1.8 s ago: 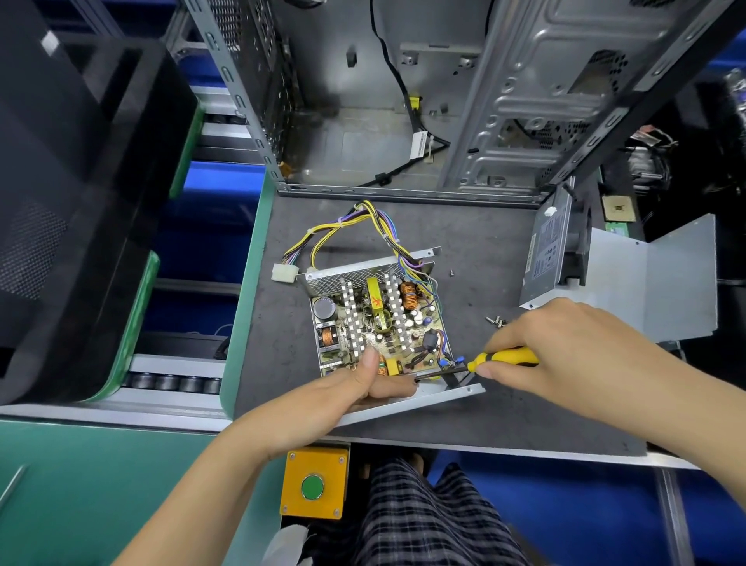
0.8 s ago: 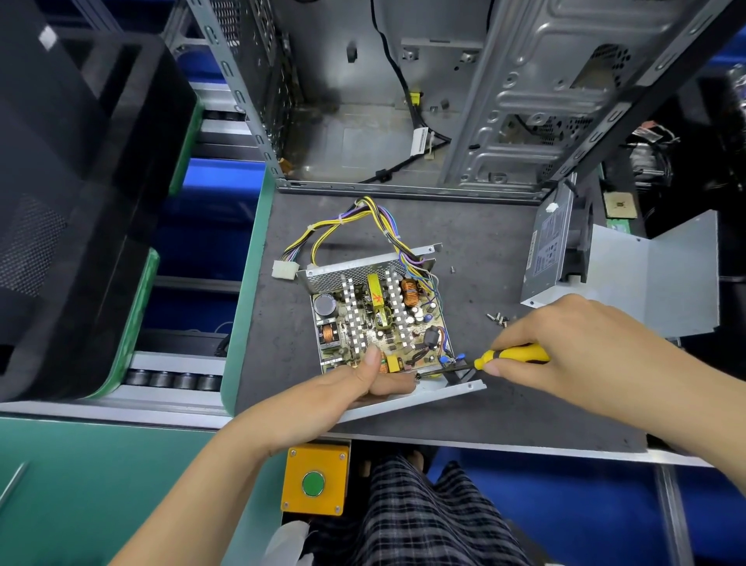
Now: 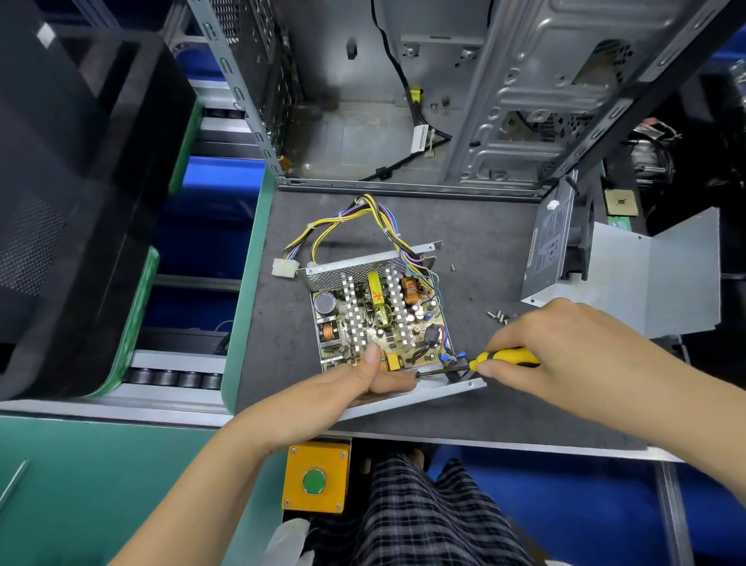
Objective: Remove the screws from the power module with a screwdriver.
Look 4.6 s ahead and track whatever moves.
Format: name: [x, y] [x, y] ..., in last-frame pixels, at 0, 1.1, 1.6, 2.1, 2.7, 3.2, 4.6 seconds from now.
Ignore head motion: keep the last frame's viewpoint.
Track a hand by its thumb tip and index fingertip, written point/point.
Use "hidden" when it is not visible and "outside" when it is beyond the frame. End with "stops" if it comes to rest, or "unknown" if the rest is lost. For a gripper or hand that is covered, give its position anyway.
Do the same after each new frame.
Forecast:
yellow-handled screwdriver: [483, 361] hidden hidden [453, 333] [446, 331] hidden [474, 350]
left hand: [379, 344]/[425, 384] [421, 367]/[441, 324] [446, 372]/[458, 344] [452, 367]/[463, 343] [449, 365]/[449, 352] [450, 372]/[433, 355] [443, 421]/[417, 401]
right hand: [469, 358]/[492, 363] [440, 333]/[445, 333] [407, 334]/[458, 330] [419, 341]/[455, 322] [416, 334]/[455, 315] [444, 361]/[511, 355] [475, 290]/[498, 304]

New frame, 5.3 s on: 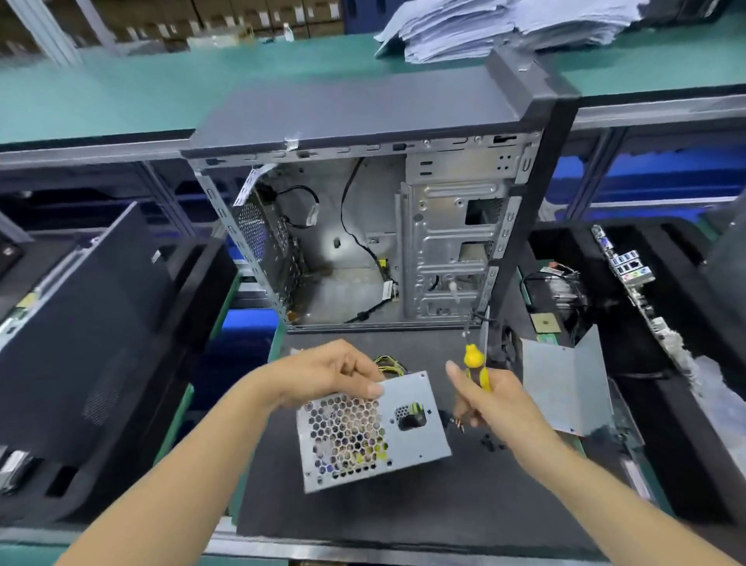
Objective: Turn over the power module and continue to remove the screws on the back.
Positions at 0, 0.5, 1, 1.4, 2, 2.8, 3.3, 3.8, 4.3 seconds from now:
metal power supply module: [372, 429] [373, 408] [376, 407] [375, 406] [374, 407] [374, 408] [374, 408] [368, 407] [365, 407]
yellow-handled screwdriver: [473, 357] [450, 354] [471, 363] [469, 358] [523, 401] [493, 386] [454, 388] [405, 409] [400, 409]
left hand: [382, 391]/[391, 397] [383, 373]/[397, 380] [415, 373]/[396, 387] [406, 373]/[404, 381] [412, 371]/[412, 386] [408, 373]/[417, 384] [406, 373]/[416, 381] [408, 371]/[414, 380] [388, 385]/[410, 379]
right hand: [441, 367]/[462, 406] [418, 381]/[410, 392] [421, 387]/[415, 389] [423, 386]/[420, 391] [505, 410]/[508, 430] [467, 392]/[468, 404] [429, 390]/[426, 378] [394, 391]/[390, 383] [403, 398]/[391, 389]

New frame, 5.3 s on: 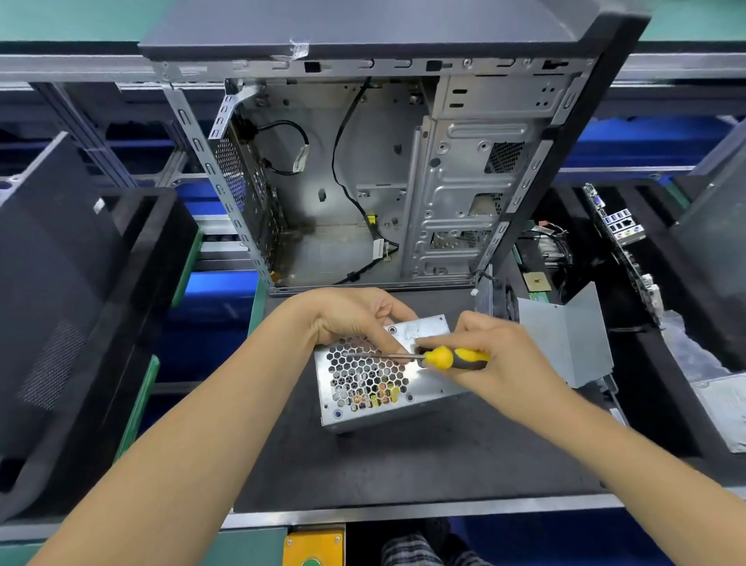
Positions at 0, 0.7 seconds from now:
yellow-handled screwdriver: [436, 357] [473, 322]
right hand: [425, 367]/[413, 342] [463, 320]/[506, 323]

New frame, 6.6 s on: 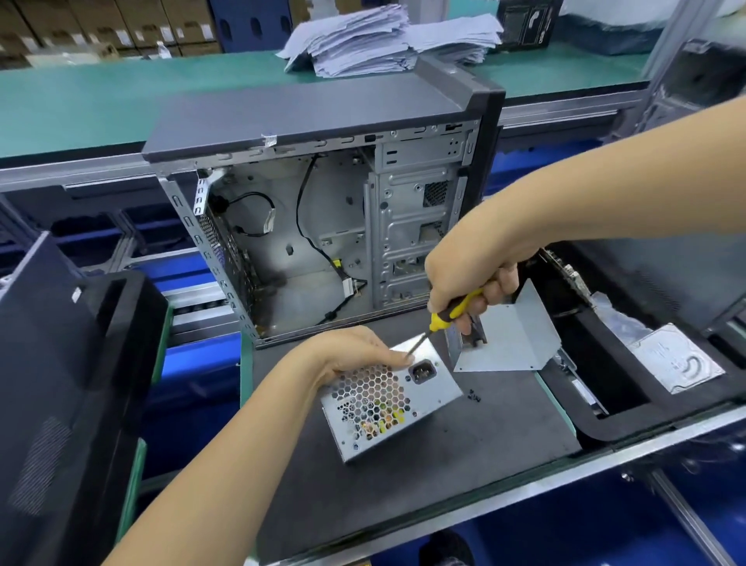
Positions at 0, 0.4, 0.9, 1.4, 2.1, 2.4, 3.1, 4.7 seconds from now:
yellow-handled screwdriver: [441, 321] [460, 331] [493, 322] [485, 389] [450, 358] [435, 373] [445, 373] [478, 313]
left hand: [416, 361]/[398, 380] [406, 379]/[397, 384] [414, 359]/[404, 360] [427, 348]/[409, 366] [427, 349]/[422, 361] [425, 347]/[423, 358] [425, 343]/[423, 355] [421, 358]/[425, 360]
right hand: [433, 311]/[451, 323] [453, 317]/[488, 351] [489, 338]/[513, 337] [478, 399]/[489, 399] [453, 352]/[446, 353] [448, 362]/[442, 357] [445, 382]/[433, 362] [463, 317]/[476, 303]

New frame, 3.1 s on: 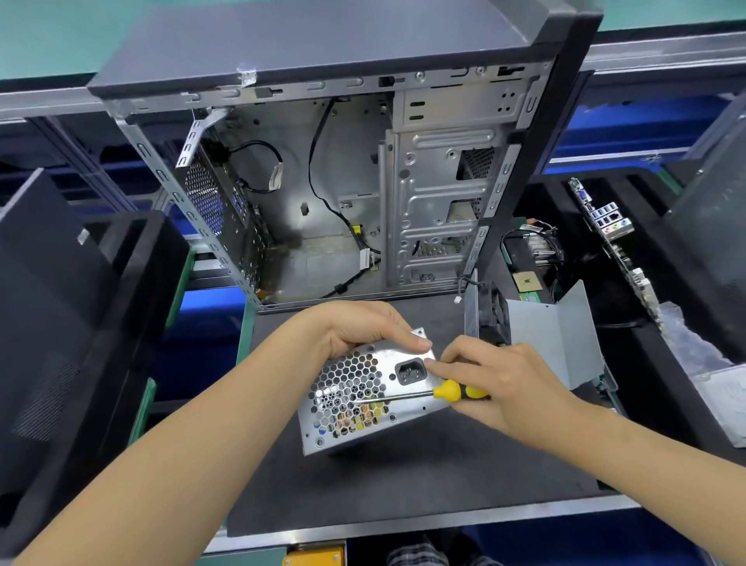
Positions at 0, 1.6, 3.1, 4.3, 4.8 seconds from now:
yellow-handled screwdriver: [445, 391] [494, 340] [443, 350] [478, 331] [445, 353]
left hand: [430, 349]/[424, 363] [421, 366]/[426, 368] stops
right hand: [444, 401]/[433, 375] [472, 342]/[494, 327] [488, 297]/[489, 317] [469, 327]/[523, 314] [501, 295]/[506, 323]

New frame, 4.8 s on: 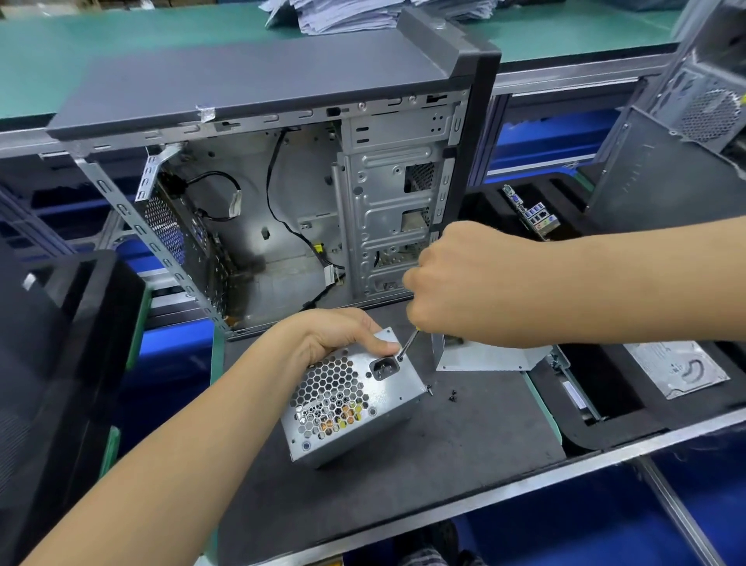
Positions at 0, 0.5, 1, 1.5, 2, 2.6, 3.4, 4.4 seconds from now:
yellow-handled screwdriver: [411, 338] [415, 343] [406, 341] [429, 327] [417, 343] [402, 345] [427, 328] [430, 320]
left hand: [397, 358]/[394, 362] [405, 366]/[396, 364] [395, 357]/[394, 350] [397, 356]/[394, 361] [398, 358]/[391, 362] [400, 353]/[400, 346] [406, 349]/[402, 358] [408, 349]/[402, 357]
right hand: [452, 283]/[458, 304] [440, 297]/[426, 302] [438, 295]/[418, 308] [444, 314]/[433, 298] [443, 299]/[452, 311] [426, 274]/[435, 308] [456, 281]/[455, 298] [437, 308]/[421, 288]

